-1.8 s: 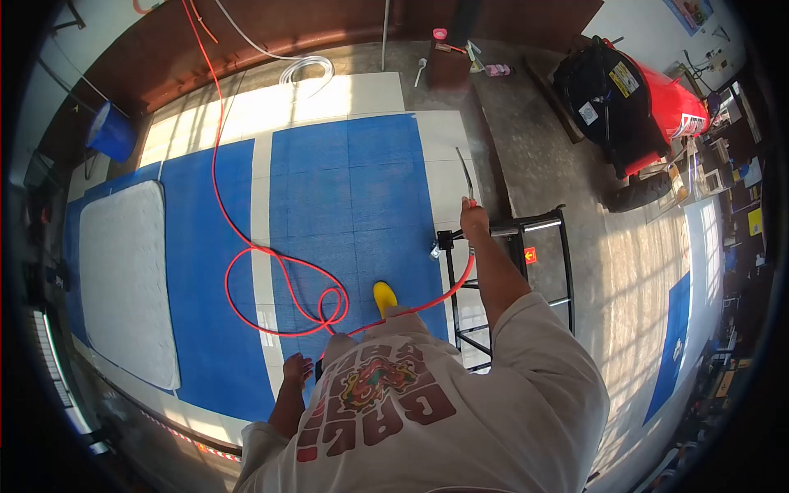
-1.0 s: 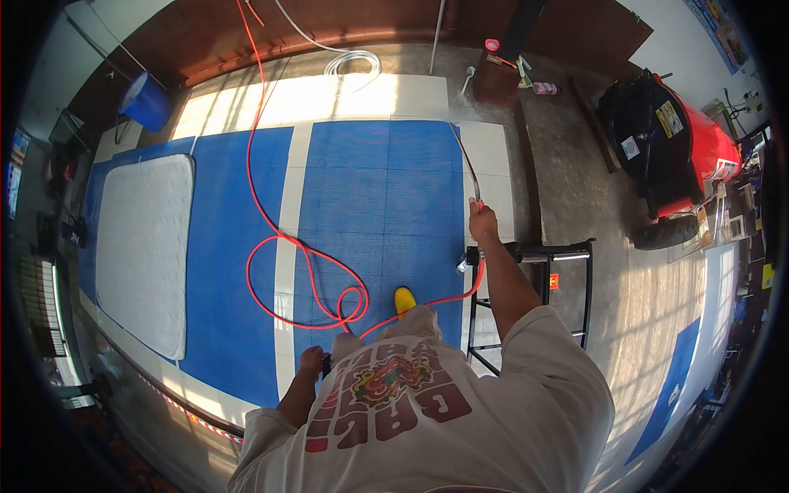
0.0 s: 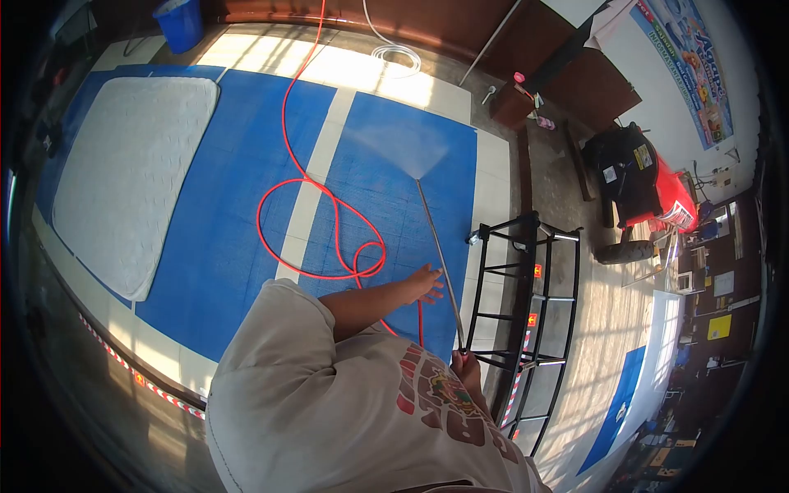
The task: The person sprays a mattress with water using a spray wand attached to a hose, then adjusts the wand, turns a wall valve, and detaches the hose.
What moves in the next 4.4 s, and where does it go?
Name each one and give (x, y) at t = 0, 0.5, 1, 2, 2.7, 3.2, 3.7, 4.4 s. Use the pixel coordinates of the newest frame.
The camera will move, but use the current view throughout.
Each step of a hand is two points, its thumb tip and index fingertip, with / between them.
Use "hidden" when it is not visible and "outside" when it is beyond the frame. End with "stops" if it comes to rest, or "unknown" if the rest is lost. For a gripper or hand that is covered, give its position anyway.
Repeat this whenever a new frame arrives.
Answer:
metal spray wand: (445, 271) (379, 376) (329, 416) (176, 387) (151, 323) (138, 201) (122, 224) (114, 181)
long red hose: (320, 187) (315, 243) (293, 288) (134, 308) (157, 222) (152, 177) (318, 178) (318, 178)
left hand: (441, 271)/(432, 267) (385, 380)/(386, 372) (332, 403)/(334, 402) (197, 382)/(204, 379) (162, 388)/(163, 388) (124, 289)/(128, 280) (123, 220)/(131, 226) (123, 183)/(126, 185)
right hand: (454, 353)/(456, 361) (387, 452)/(391, 453) (343, 477)/(349, 477) (205, 436)/(214, 437) (171, 345)/(187, 351) (143, 229)/(149, 241) (113, 258)/(122, 265) (95, 219)/(100, 228)

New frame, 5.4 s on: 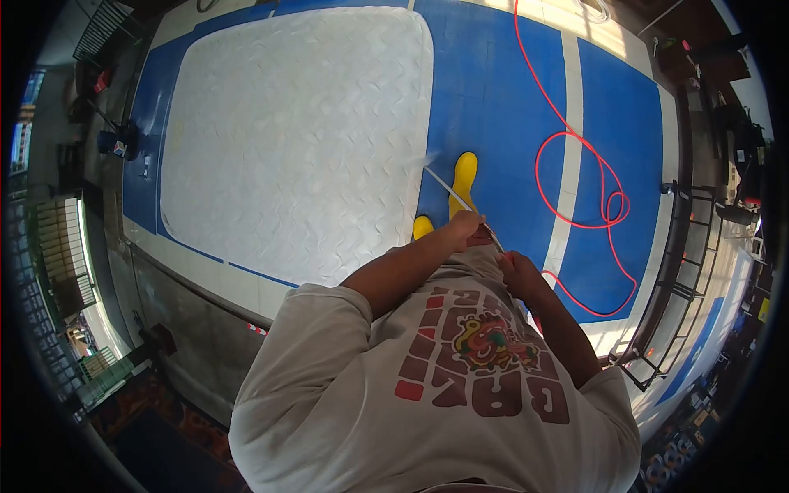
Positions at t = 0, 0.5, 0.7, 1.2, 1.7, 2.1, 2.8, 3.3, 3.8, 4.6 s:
metal spray wand: (469, 210) (479, 121) (481, 94) (502, 83) (495, 42) (485, 24) (458, 83) (473, 204) (485, 267) (438, 366)
left hand: (484, 215)/(488, 218) (486, 131)/(486, 134) (490, 105)/(489, 108) (506, 95)/(506, 98) (501, 52)/(500, 55) (498, 39)/(496, 42) (482, 103)/(478, 103) (496, 212)/(499, 216) (506, 277)/(501, 268) (452, 357)/(460, 357)
right hand: (500, 254)/(504, 263) (511, 155)/(512, 167) (517, 123)/(519, 137) (537, 103)/(541, 118) (527, 70)/(531, 83) (524, 63)/(528, 74) (503, 162)/(509, 173) (511, 268)/(513, 278) (523, 333)/(525, 337) (488, 396)/(500, 389)

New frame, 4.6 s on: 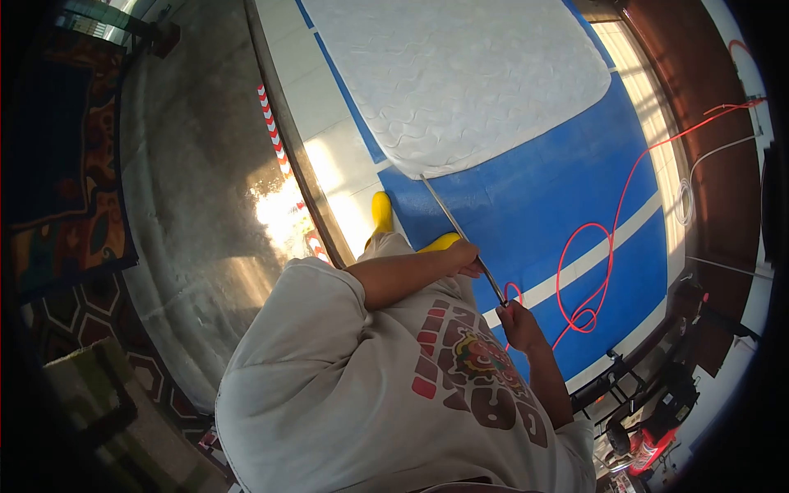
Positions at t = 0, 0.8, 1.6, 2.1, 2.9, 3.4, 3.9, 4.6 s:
metal spray wand: (467, 243) (419, 229) (403, 215) (424, 295) (345, 146) (345, 144) (331, 41) outside
left hand: (480, 249)/(482, 259) (441, 234)/(444, 244) (426, 223)/(430, 232) (439, 287)/(443, 295) (370, 148)/(376, 159) (373, 153)/(374, 160) (350, 55)/(352, 62) outside/(326, 2)
right hand: (499, 309)/(507, 316) (440, 285)/(455, 299) (434, 284)/(450, 293) (448, 340)/(461, 349) (359, 205)/(373, 222) (335, 173)/(355, 195) (329, 55)/(349, 72) outside

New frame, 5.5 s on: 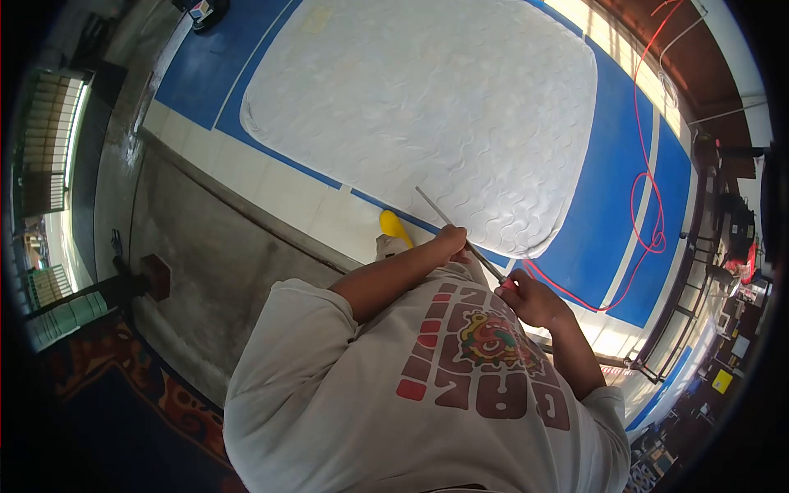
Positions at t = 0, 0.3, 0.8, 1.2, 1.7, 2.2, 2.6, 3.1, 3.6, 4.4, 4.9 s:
metal spray wand: (465, 242) (495, 225) (516, 277) (512, 251) (484, 241) (476, 235) (486, 219) (493, 204) (487, 229) (491, 259) (513, 232)
left hand: (464, 232)/(467, 241) (498, 227)/(495, 229) (510, 273)/(509, 279) (509, 247)/(504, 252) (483, 243)/(479, 248) (478, 241)/(472, 250) (488, 224)/(482, 227) (495, 212)/(490, 214) (490, 235)/(484, 238) (493, 266)/(487, 274) (512, 246)/(506, 243)
right hand: (500, 291)/(510, 287) (524, 307)/(524, 299) (538, 336)/(533, 338) (525, 319)/(519, 320) (489, 308)/(482, 315) (478, 306)/(472, 315) (485, 291)/(479, 303) (488, 281)/(481, 293) (484, 297)/(478, 309) (489, 322)/(479, 334) (493, 310)/(489, 315)

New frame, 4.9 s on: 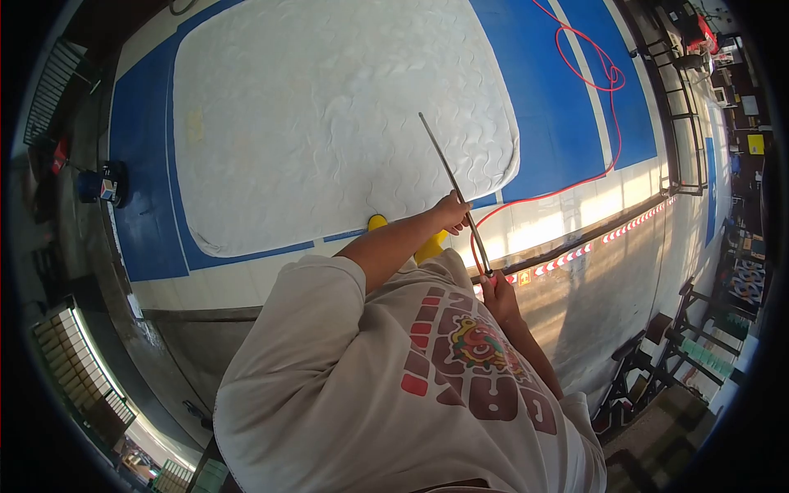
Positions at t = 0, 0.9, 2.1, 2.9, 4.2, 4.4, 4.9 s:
metal spray wand: (459, 195) (514, 189) (554, 218) (554, 124) (562, 158) (565, 156) (569, 159)
left hand: (469, 205)/(463, 205) (399, 226)/(393, 214) (447, 205)/(444, 196) (439, 211)/(433, 201) (427, 204)/(423, 195) (436, 208)/(428, 199) (443, 193)/(438, 183)
right hand: (485, 280)/(487, 282) (535, 255)/(538, 261) (574, 271)/(578, 276) (573, 184)/(573, 193) (582, 208)/(582, 219) (586, 212)/(586, 223) (591, 203)/(592, 214)

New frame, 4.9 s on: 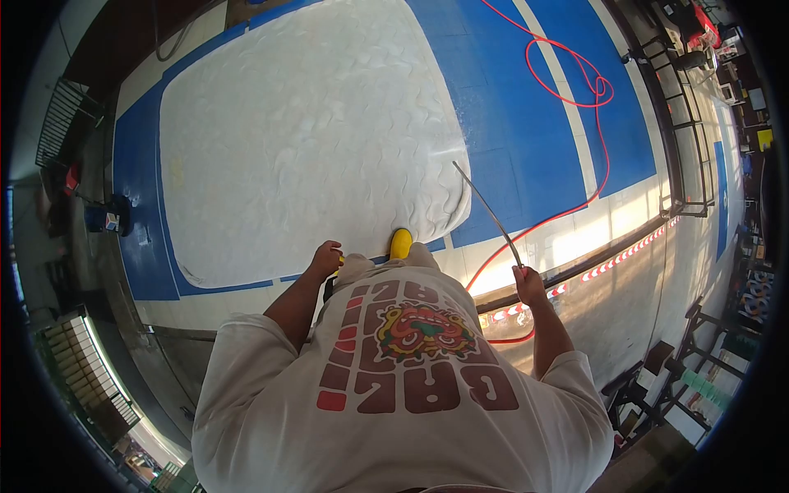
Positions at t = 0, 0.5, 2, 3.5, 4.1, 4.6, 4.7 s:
metal spray wand: (492, 214) (482, 163) (417, 64) (408, 52) (397, 21) (388, 5) (391, 16)
left hand: (340, 257)/(340, 246) (340, 247)/(342, 241) (424, 74)/(421, 77) (412, 62)/(412, 66) (399, 27)/(398, 29) (392, 14)/(391, 16) (395, 25)/(395, 27)
right hand: (515, 268)/(519, 278) (503, 225)/(507, 235) (437, 104)/(445, 116) (427, 66)/(438, 77) (411, 41)/(420, 51) (405, 32)/(414, 42) (408, 43)/(418, 53)

